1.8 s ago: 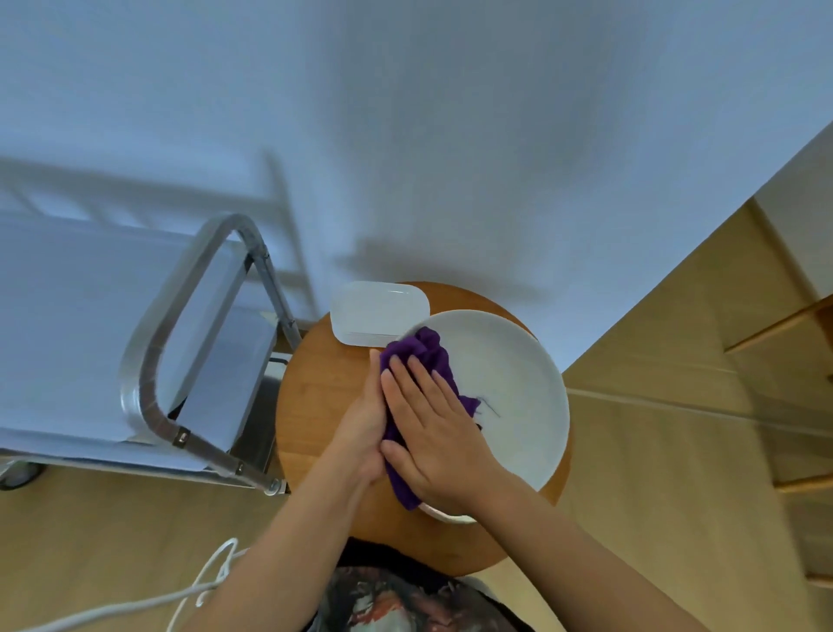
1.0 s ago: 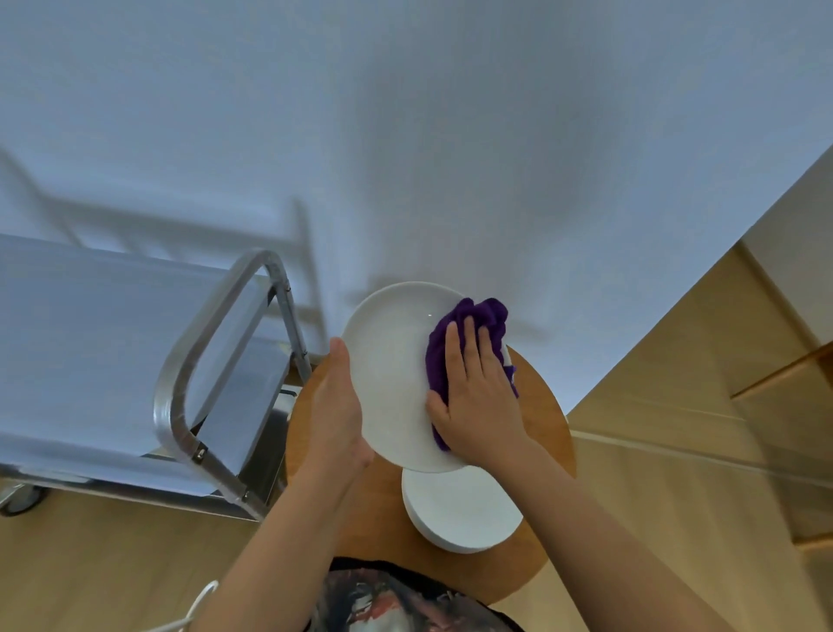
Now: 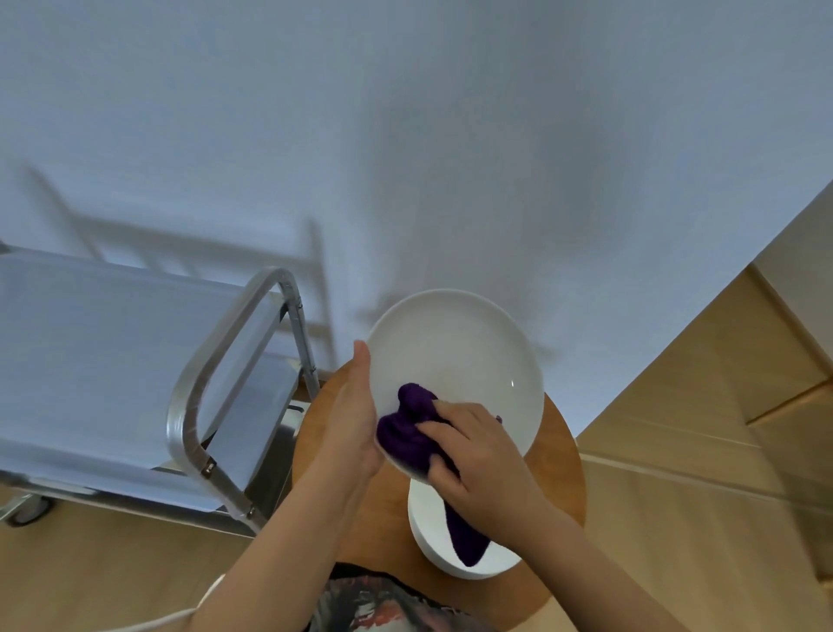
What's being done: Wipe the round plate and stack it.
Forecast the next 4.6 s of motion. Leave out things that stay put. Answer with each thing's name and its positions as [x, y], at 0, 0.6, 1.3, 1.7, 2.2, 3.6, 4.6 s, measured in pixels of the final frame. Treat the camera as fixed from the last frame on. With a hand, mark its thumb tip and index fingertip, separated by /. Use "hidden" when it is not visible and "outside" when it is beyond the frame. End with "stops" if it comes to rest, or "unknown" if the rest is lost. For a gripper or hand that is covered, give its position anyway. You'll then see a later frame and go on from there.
purple cloth: [427, 450] [405, 401] [515, 403] [536, 399] [451, 377] [531, 384] [463, 397]
round white plate: [453, 387] [459, 374] [442, 361] [420, 358] [416, 418] [441, 398] [435, 344]
left hand: [361, 338]/[409, 353] [360, 330]/[418, 352] [382, 336]/[388, 348] [391, 361]/[364, 337] [436, 413]/[423, 369] [386, 341]/[424, 341] [451, 355]/[475, 364]
right hand: [427, 448]/[414, 422] [368, 424]/[376, 367] [481, 377]/[477, 338] [523, 361]/[529, 357] [432, 408]/[406, 299] [515, 361]/[513, 322] [470, 367]/[453, 368]

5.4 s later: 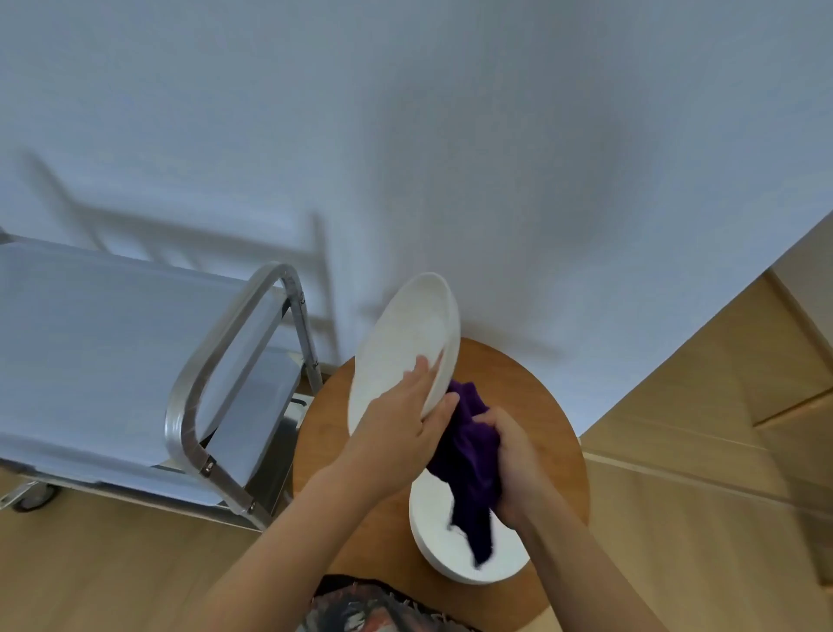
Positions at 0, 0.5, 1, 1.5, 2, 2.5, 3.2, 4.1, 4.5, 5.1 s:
purple cloth: [467, 463] [466, 478] [441, 464] [449, 473] [468, 483] [524, 493] [557, 501] [496, 383] [415, 415] [488, 392]
round white plate: [405, 361] [387, 455] [361, 467] [353, 461] [349, 467] stops
round white plate: [471, 516] [471, 516] [471, 516] [471, 516] [471, 516] [471, 516] [471, 491] [494, 417] [459, 372] [440, 359]
left hand: [457, 390]/[461, 346] [426, 490]/[417, 428] [310, 482]/[312, 477] [316, 484]/[312, 484] [366, 491]/[338, 507] [422, 483]/[413, 493] [420, 455]/[422, 471] [409, 366]/[441, 369] [366, 324]/[408, 349] [348, 300]/[378, 322]
right hand: [459, 426]/[443, 426] [437, 458]/[446, 452] [415, 453]/[438, 443] [425, 457]/[458, 452] [446, 466]/[475, 460] [502, 479]/[522, 468] [530, 485]/[549, 474] [466, 391]/[501, 333] [391, 445]/[373, 380] [481, 414]/[487, 406]

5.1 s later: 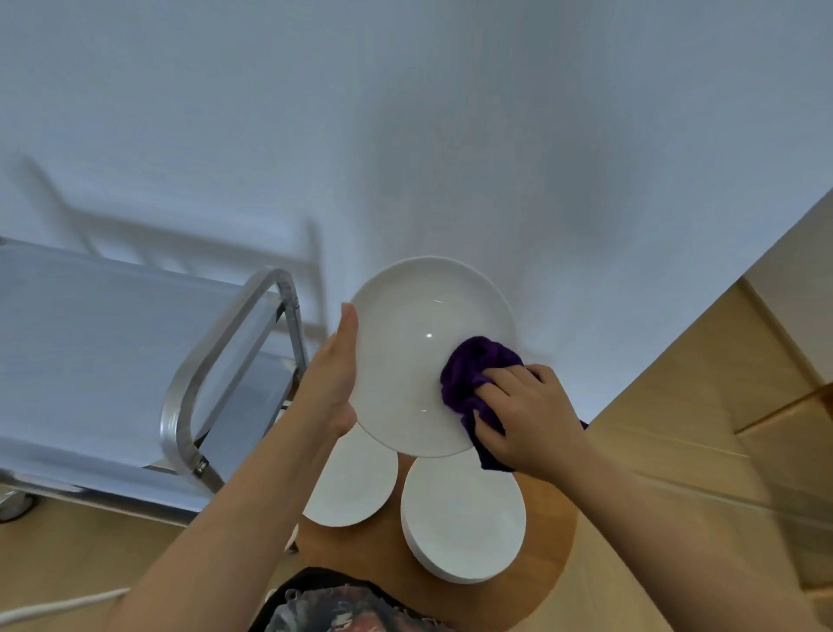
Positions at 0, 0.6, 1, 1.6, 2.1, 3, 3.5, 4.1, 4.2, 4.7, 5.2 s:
purple cloth: [479, 387] [415, 377] [463, 372] [439, 412] [516, 427] [478, 364] [473, 391] [496, 424] [480, 435] [515, 400] [456, 431]
round white plate: [433, 356] [453, 390] [431, 363] [434, 358] [431, 370] [400, 370] [425, 325] [429, 398] [425, 386] [468, 380] [397, 384]
left hand: [346, 298]/[374, 321] [372, 317]/[406, 340] [334, 304]/[362, 329] [327, 294]/[385, 321] [356, 353]/[373, 352] [377, 346]/[368, 338] [388, 303]/[394, 318] [393, 329]/[413, 339] [410, 343]/[428, 350] [502, 433]/[483, 448] [381, 342]/[397, 359]
right hand: [473, 407]/[478, 401] [398, 416]/[383, 350] [434, 392]/[466, 331] [411, 417]/[428, 404] [502, 385]/[484, 372] [438, 378]/[472, 274] [468, 355]/[492, 345] [478, 379]/[484, 359] [476, 384]/[489, 357] [499, 335]/[481, 334] [431, 419]/[436, 387]

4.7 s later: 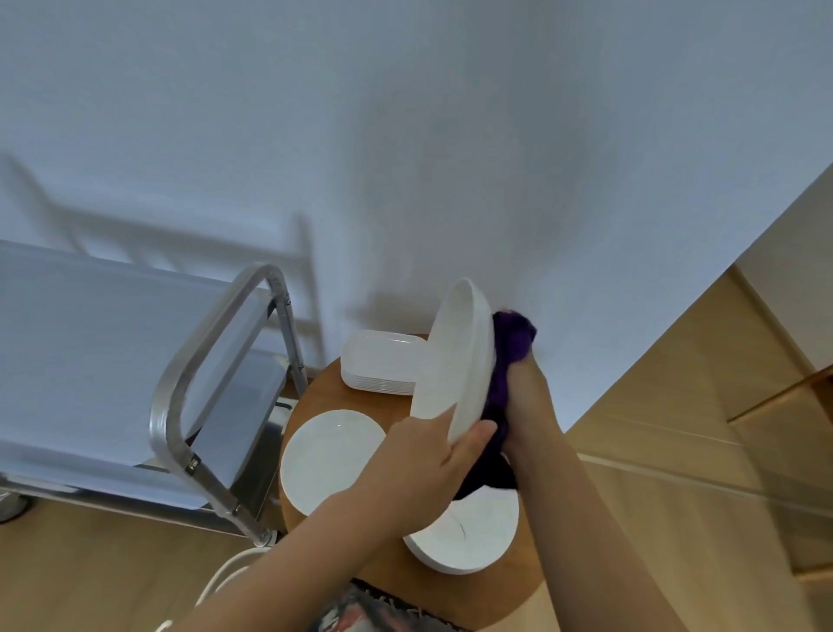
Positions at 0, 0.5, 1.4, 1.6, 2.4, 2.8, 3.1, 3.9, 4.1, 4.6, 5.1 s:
purple cloth: [501, 391] [442, 422] [452, 481] [437, 480] [428, 475] [441, 475] [454, 475] [508, 495] [513, 498] [494, 408] [459, 357]
round white plate: [454, 371] [385, 377] [387, 418] [363, 433] [331, 470] [330, 471] [333, 465] stops
round white plate: [459, 510] [459, 510] [459, 510] [459, 510] [459, 510] [459, 510] [459, 510] [457, 494] [456, 492] [458, 425] [477, 402]
left hand: [485, 423]/[469, 438] [366, 335]/[384, 352] [334, 438]/[330, 431] [312, 448]/[313, 450] [291, 487]/[288, 490] [295, 497]/[289, 509] [359, 510]/[357, 538] [413, 466]/[416, 475] [412, 458]/[414, 465] [400, 394]/[421, 404] [398, 356]/[419, 368]
right hand: [485, 327]/[468, 326] [417, 411]/[421, 379] [438, 428]/[443, 421] [423, 429]/[436, 430] [443, 409]/[437, 432] [438, 424]/[483, 426] [453, 428]/[466, 434] [507, 446]/[513, 454] [519, 445]/[525, 456] [478, 405]/[508, 378] [423, 339]/[470, 297]

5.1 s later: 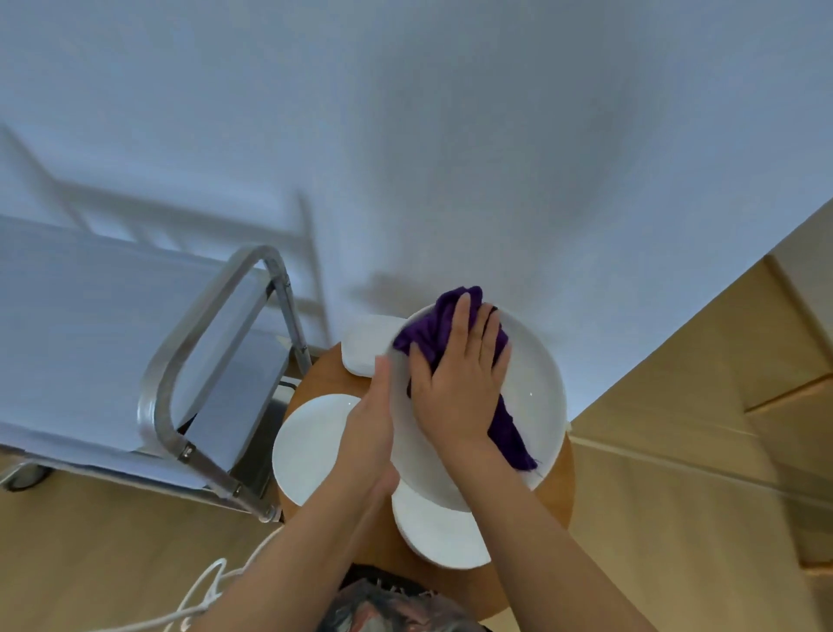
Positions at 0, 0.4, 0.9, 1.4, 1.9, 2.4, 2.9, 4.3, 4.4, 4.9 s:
purple cloth: [456, 358] [389, 384] [458, 423] [377, 430] [424, 337] [371, 405] [473, 380] [471, 386] [471, 392] [431, 417]
round white plate: [475, 407] [423, 361] [406, 368] [439, 390] [409, 392] [416, 366] [403, 354] [378, 419] [377, 409] [394, 356]
left hand: [387, 358]/[413, 367] [320, 321]/[366, 338] [308, 301]/[355, 319] [353, 314]/[389, 354] [322, 310]/[358, 335] [329, 299]/[366, 335] [306, 314]/[327, 337] [360, 436]/[392, 384] [354, 414]/[383, 363] [409, 357]/[394, 342]
right hand: [417, 338]/[470, 292] [344, 390]/[336, 335] [464, 482]/[430, 413] [359, 489]/[347, 398] [414, 372]/[425, 307] [332, 464]/[357, 369] [425, 363]/[445, 323] [464, 313]/[442, 328] [471, 331]/[454, 344] [425, 380]/[437, 362]

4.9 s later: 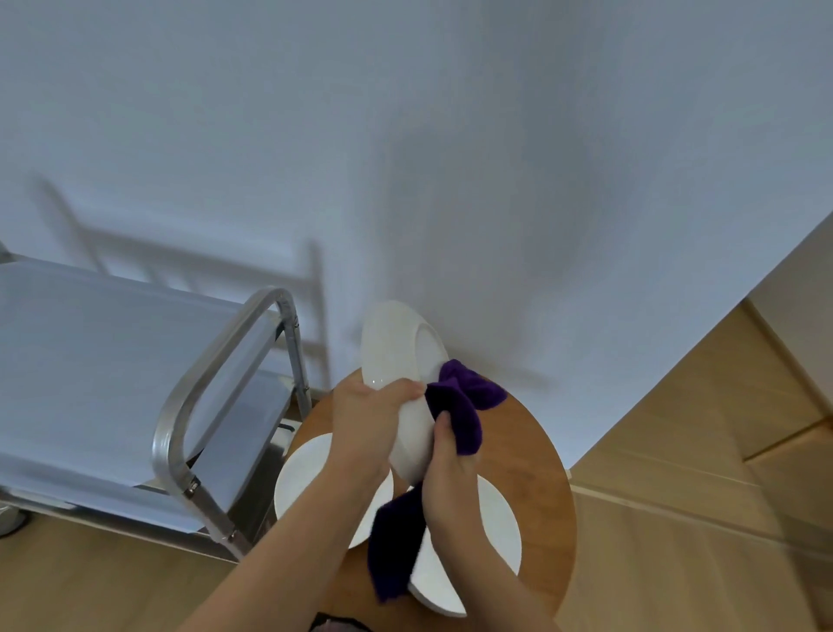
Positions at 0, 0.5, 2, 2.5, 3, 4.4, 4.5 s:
purple cloth: [440, 443] [497, 407] [386, 428] [452, 430] [428, 520] [427, 499] [440, 511]
round white plate: [405, 387] [431, 364] [432, 427] [407, 428] [329, 464] [335, 483] [335, 483]
left hand: [422, 385]/[408, 372] [480, 418]/[476, 382] [356, 364]/[392, 373] [339, 385]/[365, 384] [275, 446]/[296, 439] [349, 504]/[333, 526] [389, 508]/[371, 518]
right hand: [435, 407]/[444, 392] [469, 375]/[434, 368] [359, 452]/[351, 386] [441, 407]/[445, 357] [415, 482]/[428, 462] [421, 472]/[432, 460] [436, 482]/[447, 469]

